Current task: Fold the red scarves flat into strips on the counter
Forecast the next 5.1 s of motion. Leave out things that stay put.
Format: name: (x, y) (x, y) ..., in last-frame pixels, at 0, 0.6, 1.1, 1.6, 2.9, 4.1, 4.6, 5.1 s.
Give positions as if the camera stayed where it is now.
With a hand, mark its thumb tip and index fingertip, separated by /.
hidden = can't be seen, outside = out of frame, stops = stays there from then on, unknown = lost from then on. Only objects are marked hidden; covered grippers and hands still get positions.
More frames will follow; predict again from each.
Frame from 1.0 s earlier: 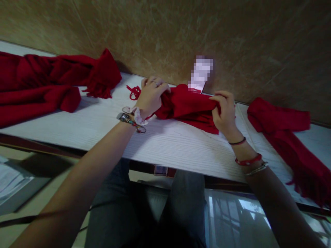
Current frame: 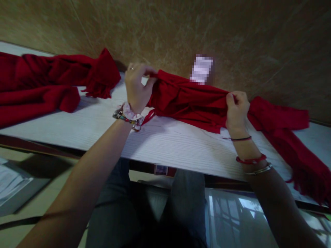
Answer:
red fringed scarf: (187, 102) (186, 107) (187, 106) (190, 102) (193, 108) (189, 109) (194, 112) (190, 110)
left hand: (157, 75)/(157, 76) (166, 105)/(179, 106) (174, 97)/(175, 96) (158, 68)/(161, 73) (183, 118)/(188, 114) (165, 91)/(170, 94) (185, 123)/(193, 117) (173, 99)/(182, 93)
right hand: (230, 92)/(227, 98) (194, 122)/(188, 115) (205, 108)/(203, 109) (227, 95)/(222, 91) (203, 110)/(202, 112) (215, 101)/(216, 105) (202, 118)/(199, 115) (211, 102)/(208, 105)

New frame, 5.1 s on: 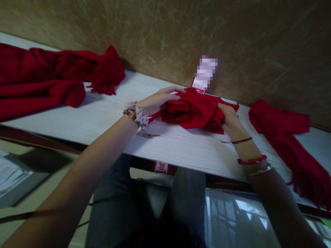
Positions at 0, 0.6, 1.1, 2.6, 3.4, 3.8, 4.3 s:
red fringed scarf: (194, 110) (196, 113) (194, 106) (195, 115) (192, 115) (193, 115) (188, 114)
left hand: (178, 98)/(187, 93) (185, 121)/(192, 117) (171, 80)/(171, 84) (184, 115)/(188, 111) (177, 91)/(178, 89) (176, 102)/(184, 99) (165, 92)/(170, 85)
right hand: (215, 103)/(212, 106) (204, 117)/(199, 116) (225, 100)/(222, 104) (203, 116)/(200, 109) (219, 104)/(218, 102) (207, 113)/(207, 108) (201, 119)/(201, 112)

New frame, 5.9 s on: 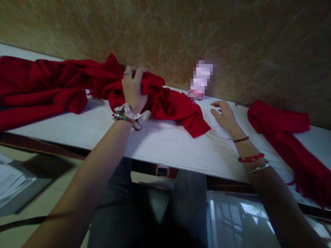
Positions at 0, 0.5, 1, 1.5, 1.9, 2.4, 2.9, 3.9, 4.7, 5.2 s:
red fringed scarf: (157, 101) (153, 101) (159, 102) (169, 97) (157, 100) (155, 100) (153, 97) (158, 107) (158, 104) (159, 111)
left hand: (152, 84)/(150, 72) (181, 125)/(189, 111) (164, 102)/(168, 91) (140, 91)/(146, 81) (173, 103)/(177, 95) (146, 98)/(151, 84) (167, 111)/(171, 100) (165, 92)/(172, 99) (174, 113)/(174, 112) (161, 103)/(154, 106)
right hand: (210, 111)/(209, 107) (199, 118)/(196, 119) (199, 119)/(197, 120) (243, 98)/(241, 100) (202, 118)/(199, 114) (209, 110)/(208, 103) (225, 104)/(220, 100) (195, 125)/(191, 123) (229, 100)/(227, 101) (204, 115)/(203, 111)

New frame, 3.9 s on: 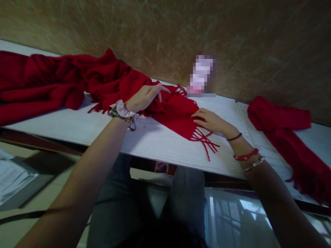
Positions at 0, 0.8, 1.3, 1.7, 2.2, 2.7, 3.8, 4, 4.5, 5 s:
left hand: (161, 87)/(169, 95) (172, 110)/(172, 109) (159, 99)/(152, 103) (174, 116)/(174, 104) (173, 125)/(172, 107) (179, 119)/(181, 109) (178, 127)/(181, 114) (179, 123)/(182, 112) (180, 127)/(183, 114) (176, 116)/(174, 106)
right hand: (193, 122)/(189, 120) (228, 96)/(225, 97) (202, 111)/(201, 107) (201, 112)/(199, 112) (196, 119)/(191, 114) (201, 115)/(200, 111) (220, 102)/(218, 99) (210, 109)/(207, 103) (223, 102)/(217, 98) (212, 112)/(209, 109)

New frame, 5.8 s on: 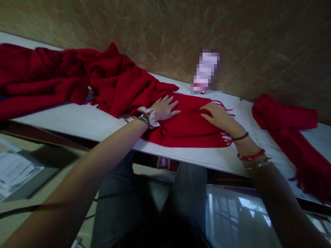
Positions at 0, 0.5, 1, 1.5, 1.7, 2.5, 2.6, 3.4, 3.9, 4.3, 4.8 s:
left hand: (179, 112)/(178, 102) (173, 110)/(181, 106) (185, 116)/(187, 108) (184, 116)/(186, 108) (183, 119)/(186, 111) (185, 123)/(189, 113) unknown
right hand: (202, 114)/(197, 109) (203, 121)/(201, 111) (210, 111)/(212, 109) (222, 103)/(226, 99) (227, 100)/(224, 96) (206, 111)/(212, 106) (206, 110)/(212, 104) (204, 112)/(202, 109) (207, 109)/(208, 109) (219, 101)/(220, 97) (204, 114)/(198, 107)

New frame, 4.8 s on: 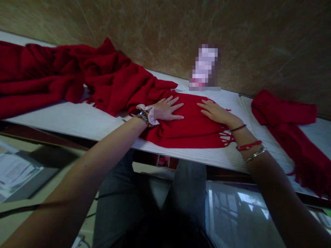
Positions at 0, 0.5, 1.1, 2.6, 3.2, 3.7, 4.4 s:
left hand: (183, 118)/(182, 104) (182, 116)/(179, 102) (183, 117)/(183, 103) (191, 111)/(191, 102) unknown
right hand: (202, 111)/(197, 104) (203, 112)/(196, 107) (217, 103)/(212, 98) (222, 108)/(221, 109) (233, 113)/(232, 116) (225, 115)/(224, 118) (233, 116)/(231, 119)

